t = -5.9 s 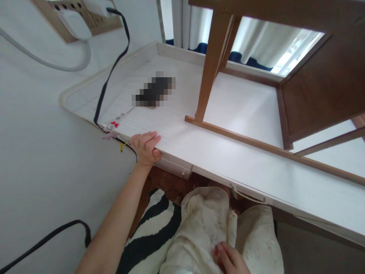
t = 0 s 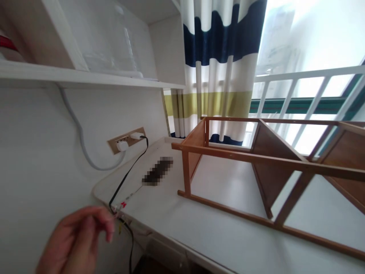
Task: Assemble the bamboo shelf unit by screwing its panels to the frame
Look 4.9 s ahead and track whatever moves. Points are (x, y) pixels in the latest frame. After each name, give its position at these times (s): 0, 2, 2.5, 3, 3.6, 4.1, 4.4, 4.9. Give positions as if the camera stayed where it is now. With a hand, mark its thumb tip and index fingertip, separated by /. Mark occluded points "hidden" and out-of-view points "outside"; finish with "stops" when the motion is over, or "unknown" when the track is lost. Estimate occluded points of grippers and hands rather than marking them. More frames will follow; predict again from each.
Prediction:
small dark metal screw: hidden hidden hidden (181, 196) (180, 188) (185, 187) (184, 191) hidden

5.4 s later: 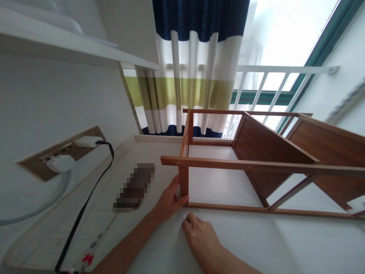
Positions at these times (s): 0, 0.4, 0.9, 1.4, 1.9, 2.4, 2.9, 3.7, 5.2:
bamboo shelf unit: (265, 158) (264, 157) (266, 156) (267, 153) (267, 154) (252, 154) (265, 153) stops
left hand: (187, 195)/(187, 185) (186, 195)/(184, 178) (189, 187)/(182, 185) (185, 185)/(179, 188) (195, 181)/(182, 175) (193, 180)/(182, 182) (193, 180)/(183, 181) (191, 182)/(184, 178) (185, 187)/(185, 175)
right hand: (189, 229)/(185, 230) (215, 234)/(207, 229) (249, 238)/(236, 226) (244, 232)/(245, 231) (267, 234)/(262, 227) outside outside (240, 232)/(238, 231) (214, 190)/(215, 187)

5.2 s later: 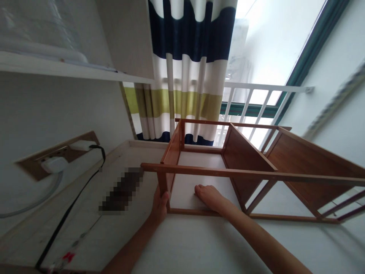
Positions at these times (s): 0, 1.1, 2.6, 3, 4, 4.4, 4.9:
left hand: (166, 191)/(169, 180) (165, 192)/(171, 181) (159, 193)/(167, 188) (162, 191)/(169, 189) (162, 191)/(169, 183) (172, 192)/(171, 189) (176, 180)/(170, 182)
right hand: (196, 196)/(198, 193) (208, 195)/(207, 195) (165, 226)/(168, 230) (165, 221)/(166, 223) (168, 211)/(171, 192) (167, 209)/(171, 197) (170, 206)/(170, 192)

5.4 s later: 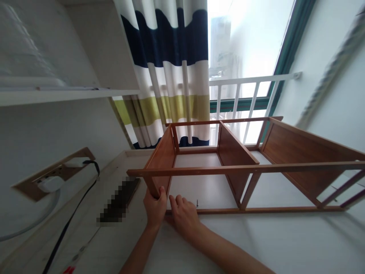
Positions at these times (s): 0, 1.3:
right hand: (170, 214)/(170, 198) (335, 183)/(344, 182)

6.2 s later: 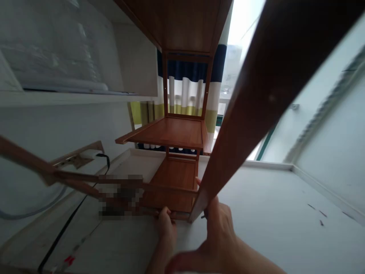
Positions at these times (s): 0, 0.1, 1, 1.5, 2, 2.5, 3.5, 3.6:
left hand: (166, 204)/(166, 210) (167, 205)/(167, 210) (167, 201)/(162, 200) (167, 214)/(163, 213) (197, 216)/(197, 206) (201, 206)/(195, 212) stops
right hand: (185, 242)/(207, 179) (190, 202)/(194, 180) (196, 184)/(197, 183) (197, 184)/(197, 186) (196, 183)/(197, 187) (202, 223)/(201, 224) (197, 228)/(196, 230) (197, 227)/(194, 229)

